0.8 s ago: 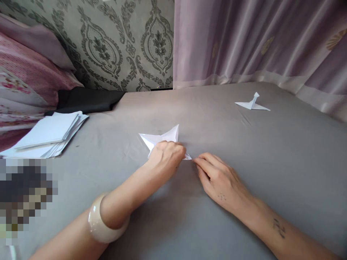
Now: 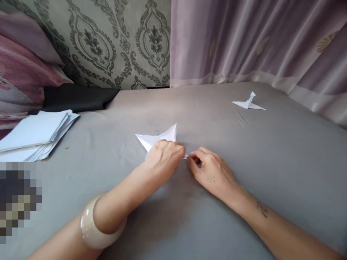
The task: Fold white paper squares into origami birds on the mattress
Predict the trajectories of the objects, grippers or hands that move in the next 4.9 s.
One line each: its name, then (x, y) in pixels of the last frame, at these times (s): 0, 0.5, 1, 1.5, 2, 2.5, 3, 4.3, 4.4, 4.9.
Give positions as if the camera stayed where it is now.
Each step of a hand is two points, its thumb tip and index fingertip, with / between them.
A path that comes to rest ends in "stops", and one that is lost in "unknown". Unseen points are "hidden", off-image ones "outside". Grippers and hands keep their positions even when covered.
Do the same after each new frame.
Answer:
partly folded white origami paper: (160, 142) (160, 141) (160, 141) (160, 142) (160, 141) (164, 141) (168, 143) stops
left hand: (177, 155)/(173, 162) (171, 156)/(174, 162) (174, 155)/(174, 161) (173, 156)/(174, 162) (177, 154)/(173, 161) (173, 162)/(175, 158) (165, 151)/(165, 155) (156, 151)/(162, 152) (156, 149)/(160, 152) (153, 149)/(158, 150)
right hand: (192, 158)/(190, 162) (191, 158)/(190, 162) (200, 167)/(186, 161) (203, 170)/(191, 169) (203, 168)/(186, 160) (192, 173)/(181, 166) (186, 173)/(180, 161) (191, 170)/(177, 162) (191, 170)/(177, 162) (187, 171)/(177, 165)

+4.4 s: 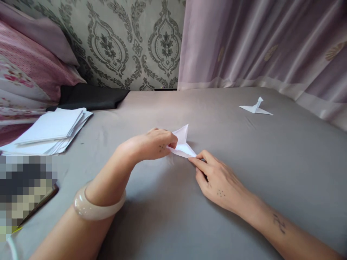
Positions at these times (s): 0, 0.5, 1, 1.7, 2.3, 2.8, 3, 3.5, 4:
left hand: (168, 148)/(172, 151) (166, 147)/(170, 149) (171, 146)/(175, 147) (182, 145)/(185, 149) (183, 145)/(188, 149) (188, 144)/(194, 150) (187, 141)/(196, 143) (158, 130)/(160, 131) (181, 151)/(177, 150)
right hand: (201, 169)/(187, 161) (198, 170)/(187, 165) (187, 167)/(182, 158) (182, 166)/(180, 157) (180, 166)/(180, 158) (186, 162)/(182, 155) (191, 162)/(188, 163) (186, 168)/(184, 156) (188, 166)/(185, 160)

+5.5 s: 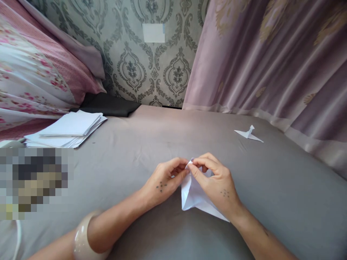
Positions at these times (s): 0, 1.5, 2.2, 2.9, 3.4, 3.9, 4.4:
partly folded white origami paper: (195, 194) (194, 201) (192, 201) (181, 172) (189, 172) stops
left hand: (190, 171)/(193, 169) (187, 172)/(191, 176) (191, 173)/(197, 177) (180, 156)/(181, 165) (188, 166)/(193, 170) (190, 170)/(194, 171) (188, 164)/(192, 167)
right hand: (192, 166)/(190, 167) (191, 168)/(186, 164) (191, 170)/(187, 168) (182, 194)/(175, 197) (193, 172)/(190, 171) (196, 170)/(194, 169) (195, 168)/(190, 169)

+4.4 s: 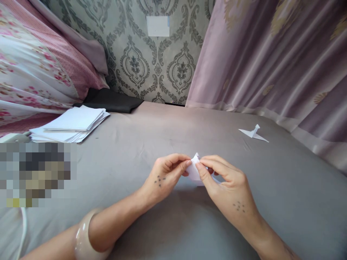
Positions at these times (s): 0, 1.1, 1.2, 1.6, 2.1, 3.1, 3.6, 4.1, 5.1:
partly folded white origami paper: (195, 170) (190, 158) (189, 156) (191, 153) (190, 148) (193, 146) (193, 154) (194, 164) (196, 174)
left hand: (192, 162)/(196, 165) (187, 153)/(188, 151) (186, 151)/(187, 150) (177, 143)/(180, 142) (175, 142)/(178, 139) (177, 147)/(177, 144) (187, 156)/(189, 155) (190, 166)/(191, 164) (195, 165)/(191, 169)
right hand: (200, 166)/(195, 167) (195, 171)/(189, 166) (197, 170)/(188, 168) (213, 163)/(215, 148) (201, 161)/(197, 158) (201, 160)/(196, 154) (202, 167)/(199, 158) (202, 170)/(200, 164) (202, 163)/(197, 166)

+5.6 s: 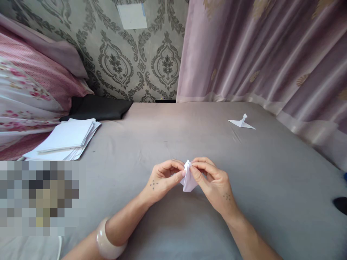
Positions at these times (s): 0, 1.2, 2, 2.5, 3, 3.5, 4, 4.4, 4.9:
partly folded white origami paper: (188, 177) (189, 172) (187, 172) (185, 173) (186, 170) (185, 173) (186, 175) (185, 172) (185, 170)
left hand: (188, 173)/(186, 173) (181, 168)/(181, 169) (184, 173)/(183, 171) (186, 172)/(182, 170) (184, 170)/(179, 168) (182, 174)/(185, 172) (182, 171)/(184, 172) stops
right hand: (193, 170)/(189, 170) (201, 169)/(190, 162) (192, 171)/(192, 172) (190, 170)/(187, 170) (186, 176)/(185, 168) (191, 174)/(189, 172) (192, 176)/(190, 175) (191, 174)/(187, 172) (191, 174)/(185, 172)

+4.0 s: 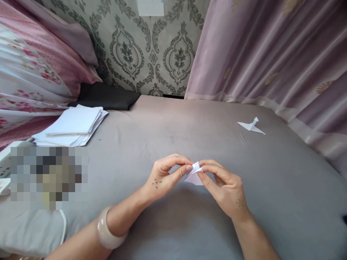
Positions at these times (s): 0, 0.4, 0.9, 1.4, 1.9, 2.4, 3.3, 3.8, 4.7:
partly folded white origami paper: (195, 173) (194, 170) (194, 168) (195, 168) (194, 173) (192, 172) (192, 167) (200, 162) (198, 165)
left hand: (191, 168)/(193, 170) (189, 168)/(191, 165) (191, 168)/(193, 167) (192, 171)/(194, 171) (194, 177)/(193, 171) (192, 168)/(191, 170) (185, 160)/(179, 154) (194, 166)/(193, 167) (193, 165)/(188, 168)
right hand: (200, 175)/(199, 174) (199, 173)/(196, 171) (199, 172)/(194, 170) (199, 174)/(196, 172) (197, 175)/(195, 174) (196, 175)/(194, 172) (200, 172)/(198, 174) (209, 168)/(209, 164) (203, 171)/(205, 156)

